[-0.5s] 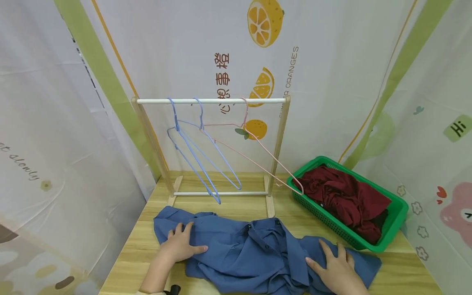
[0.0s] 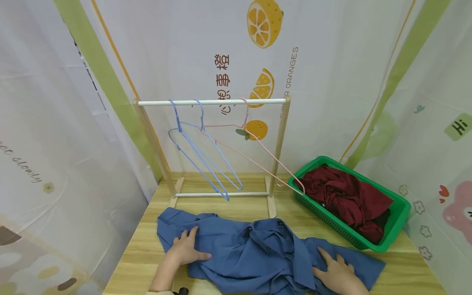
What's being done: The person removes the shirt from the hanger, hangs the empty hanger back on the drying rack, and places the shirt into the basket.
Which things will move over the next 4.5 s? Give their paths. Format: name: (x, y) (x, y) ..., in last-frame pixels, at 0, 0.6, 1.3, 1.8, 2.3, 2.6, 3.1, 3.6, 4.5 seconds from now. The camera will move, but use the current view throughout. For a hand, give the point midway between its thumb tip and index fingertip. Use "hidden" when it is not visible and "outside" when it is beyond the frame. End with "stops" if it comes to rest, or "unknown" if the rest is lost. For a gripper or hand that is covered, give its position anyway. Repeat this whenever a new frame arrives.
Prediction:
blue shirt: (263, 255) (261, 256) (259, 252) (260, 252) (258, 252) (257, 252) (258, 251) (258, 237) (298, 232)
left hand: (200, 242) (205, 231) (245, 245) (248, 253) (242, 272) (243, 266) (248, 259) (248, 236) (290, 234)
right hand: (312, 262) (303, 245) (266, 243) (267, 245) (264, 266) (265, 270) (266, 264) (266, 240) (311, 245)

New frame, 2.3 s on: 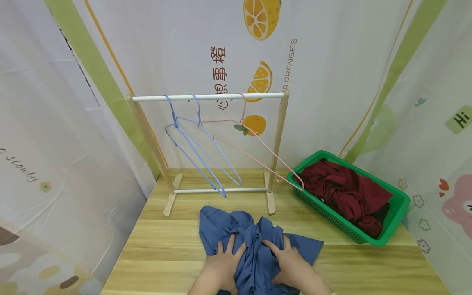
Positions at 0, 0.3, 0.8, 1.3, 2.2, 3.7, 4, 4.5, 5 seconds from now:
blue shirt: (257, 248) (256, 249) (256, 248) (257, 234) (297, 230) (425, 108) (371, 159) (345, 182) hidden
left hand: (241, 268) (242, 263) (247, 255) (247, 233) (289, 230) (404, 128) (366, 166) (334, 187) unknown
right hand: (263, 262) (264, 266) (265, 260) (265, 237) (310, 241) (417, 133) (370, 172) (347, 195) unknown

